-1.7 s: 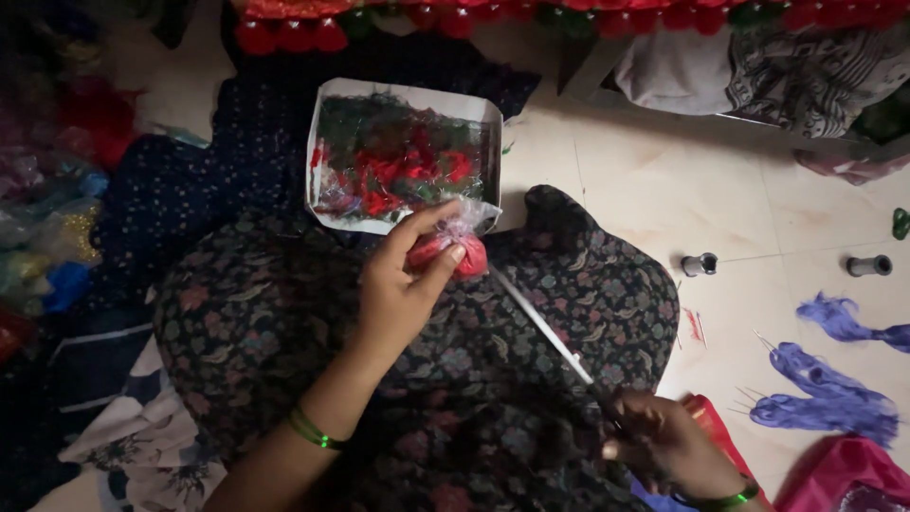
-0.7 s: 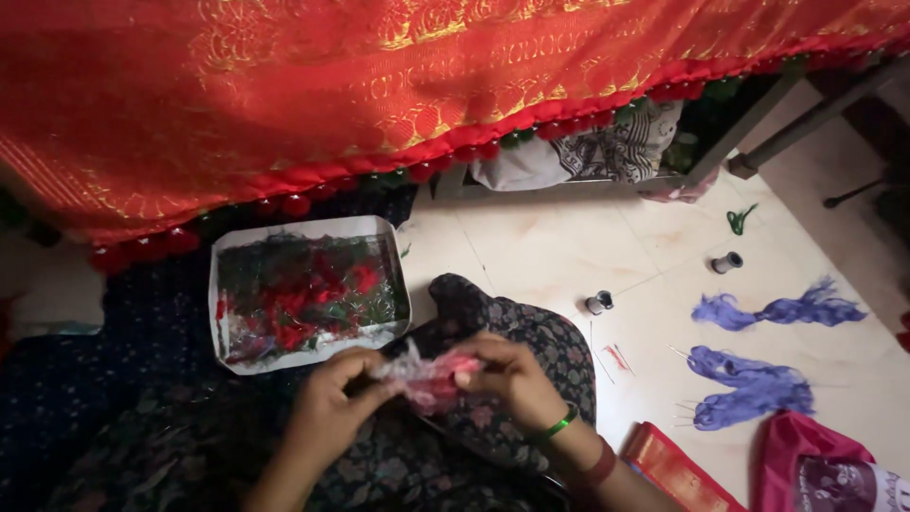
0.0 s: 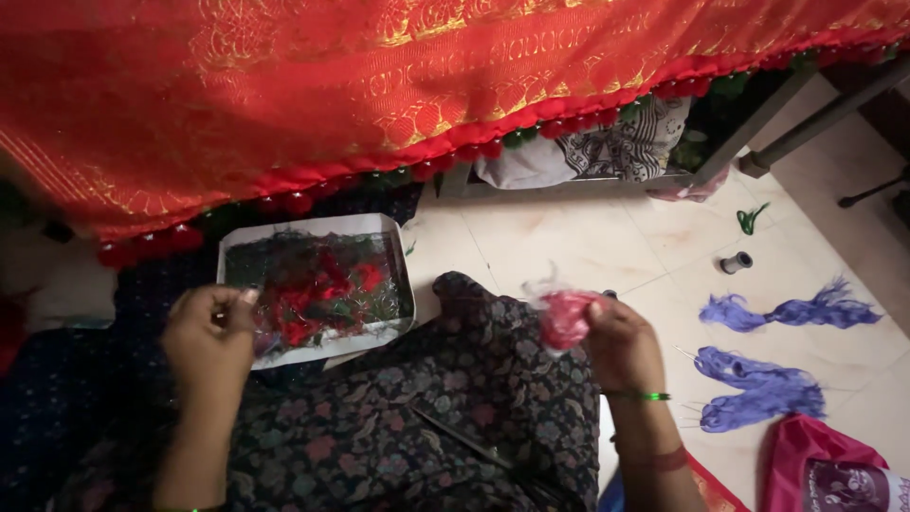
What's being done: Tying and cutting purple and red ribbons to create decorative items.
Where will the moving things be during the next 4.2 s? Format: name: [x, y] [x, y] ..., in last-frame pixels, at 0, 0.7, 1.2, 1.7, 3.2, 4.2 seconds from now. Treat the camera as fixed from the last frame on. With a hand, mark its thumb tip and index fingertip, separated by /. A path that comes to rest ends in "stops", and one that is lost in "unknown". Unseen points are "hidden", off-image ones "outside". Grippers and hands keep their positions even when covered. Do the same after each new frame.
small clear plastic bag: [562, 313] [635, 307] [451, 363] [464, 383] [458, 408] [425, 370]
red silk thread bundle: [569, 320] [638, 313] [459, 367] [478, 379] [466, 395] [430, 363]
left hand: [254, 296]/[241, 299] [193, 323]/[154, 301] [423, 371]/[416, 363] [423, 389]/[431, 378] [450, 420]/[446, 403] [395, 388]/[397, 382]
right hand: [590, 307]/[576, 300] [666, 313]/[646, 302] [475, 351]/[482, 338] [489, 342]/[488, 339] [476, 349]/[471, 341] [456, 386]/[456, 376]

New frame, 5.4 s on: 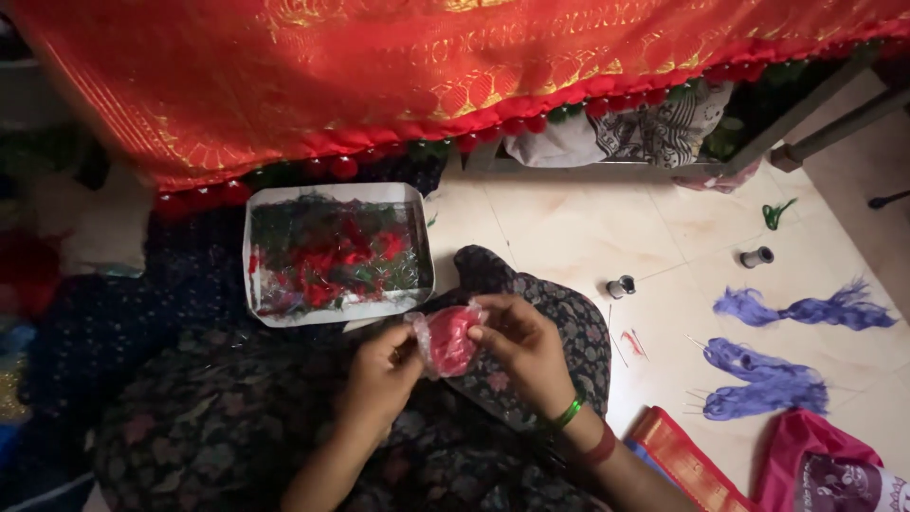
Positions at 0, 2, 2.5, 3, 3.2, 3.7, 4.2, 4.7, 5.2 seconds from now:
red silk thread bundle: [452, 341] [170, 375] [321, 408] [358, 382] [364, 415] [327, 376] [324, 386] [448, 407] [397, 349]
left hand: [428, 349]/[432, 333] [106, 414]/[146, 353] [288, 381]/[329, 367] [330, 366]/[348, 350] [314, 362]/[355, 356] [312, 378]/[298, 358] [258, 359]/[278, 341] [439, 408]/[468, 334] [371, 358]/[374, 325]

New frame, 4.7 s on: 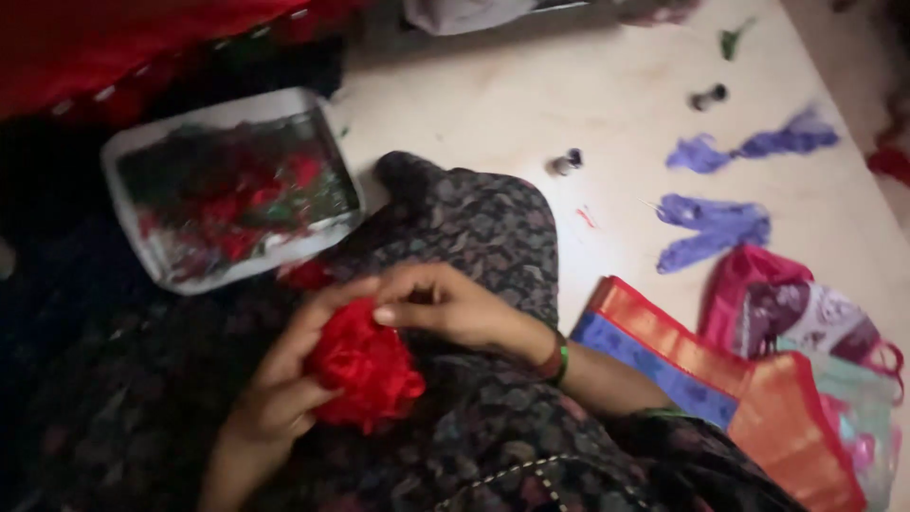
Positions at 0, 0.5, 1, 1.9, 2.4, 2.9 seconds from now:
red silk thread bundle: [363, 366] [283, 319] [299, 312] [292, 330] [197, 321] [155, 389]
length of red silk threads: hidden hidden [505, 241] [519, 219] [711, 196] [404, 227]
left hand: [342, 377]/[363, 282] [274, 327]/[269, 288] [260, 297]/[271, 275] [266, 321]/[259, 288] [142, 328]/[150, 302] [208, 376]/[151, 342]
right hand: [394, 315]/[379, 297] [454, 317]/[427, 321] [602, 224]/[597, 208] [593, 207]/[589, 201] [752, 181]/[745, 178] [435, 272]/[424, 246]

